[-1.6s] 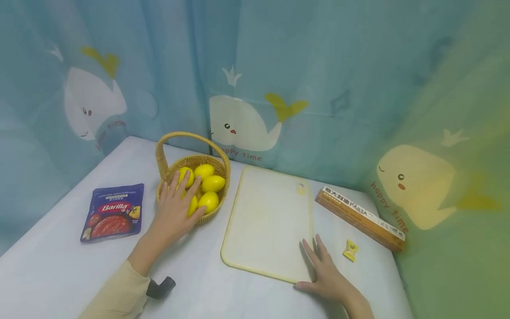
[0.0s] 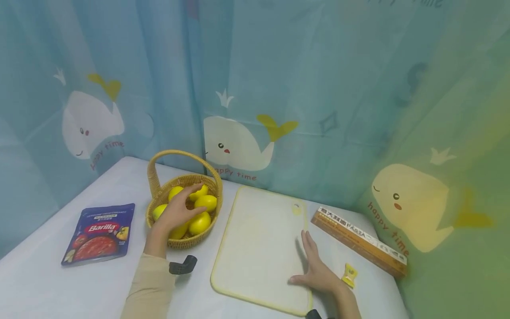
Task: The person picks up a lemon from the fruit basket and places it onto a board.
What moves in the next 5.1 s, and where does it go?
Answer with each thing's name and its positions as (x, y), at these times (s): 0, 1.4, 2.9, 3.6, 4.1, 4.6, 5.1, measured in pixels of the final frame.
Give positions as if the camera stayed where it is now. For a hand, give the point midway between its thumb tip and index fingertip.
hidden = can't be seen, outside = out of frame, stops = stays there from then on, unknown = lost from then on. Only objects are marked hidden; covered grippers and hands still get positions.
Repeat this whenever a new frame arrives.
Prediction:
right hand: (306, 255) (296, 259) (297, 262) (298, 266) (298, 267) unknown

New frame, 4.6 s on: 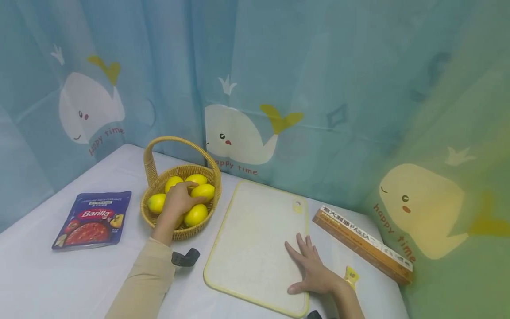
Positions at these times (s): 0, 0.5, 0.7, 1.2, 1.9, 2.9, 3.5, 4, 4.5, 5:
yellow lemon: (202, 192) (201, 192) (201, 191) (199, 191) (198, 189) (194, 188) (191, 190) (215, 203) (254, 197) (260, 192)
left hand: (210, 191) (209, 190) (209, 190) (208, 189) (206, 187) (204, 185) (204, 187) (229, 202) (264, 199) (269, 193)

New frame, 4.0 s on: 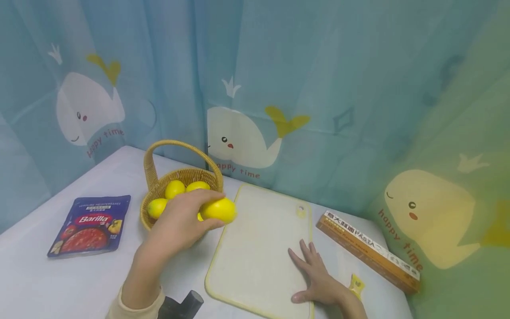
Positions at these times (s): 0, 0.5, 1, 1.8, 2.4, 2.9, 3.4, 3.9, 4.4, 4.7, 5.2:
yellow lemon: (218, 210) (258, 204) (264, 197) (256, 203) (252, 204) stops
left hand: (233, 209) (268, 206) (273, 199) (263, 203) stops

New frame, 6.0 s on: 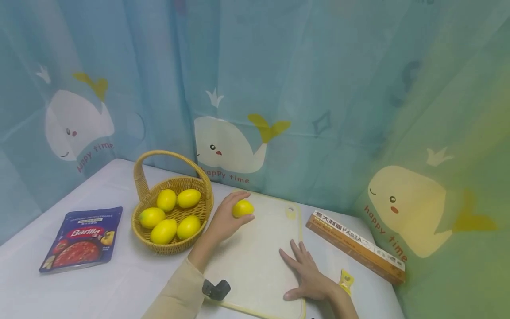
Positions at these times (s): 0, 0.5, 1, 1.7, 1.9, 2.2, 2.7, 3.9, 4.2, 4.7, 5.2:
left hand: (262, 205) (265, 217) (212, 220) (197, 214) (201, 216) (202, 217) (203, 222) (205, 218) stops

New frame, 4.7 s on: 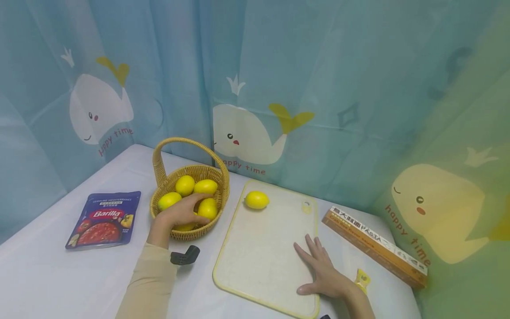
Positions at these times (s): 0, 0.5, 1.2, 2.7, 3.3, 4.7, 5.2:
yellow lemon: (207, 209) (207, 208) (207, 207) (206, 199) (202, 201) (265, 209) (252, 221)
left hand: (221, 208) (221, 208) (221, 205) (219, 199) (216, 200) (276, 210) (267, 220)

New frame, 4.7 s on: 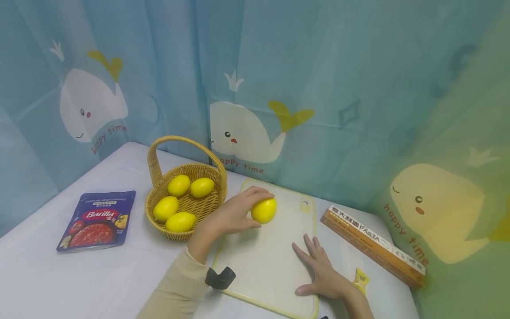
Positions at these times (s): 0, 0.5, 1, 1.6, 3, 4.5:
yellow lemon: (264, 210) (251, 222) (249, 225) (253, 225) (253, 216) (252, 214)
left hand: (275, 211) (265, 220) (261, 223) (271, 225) (261, 217) (258, 214)

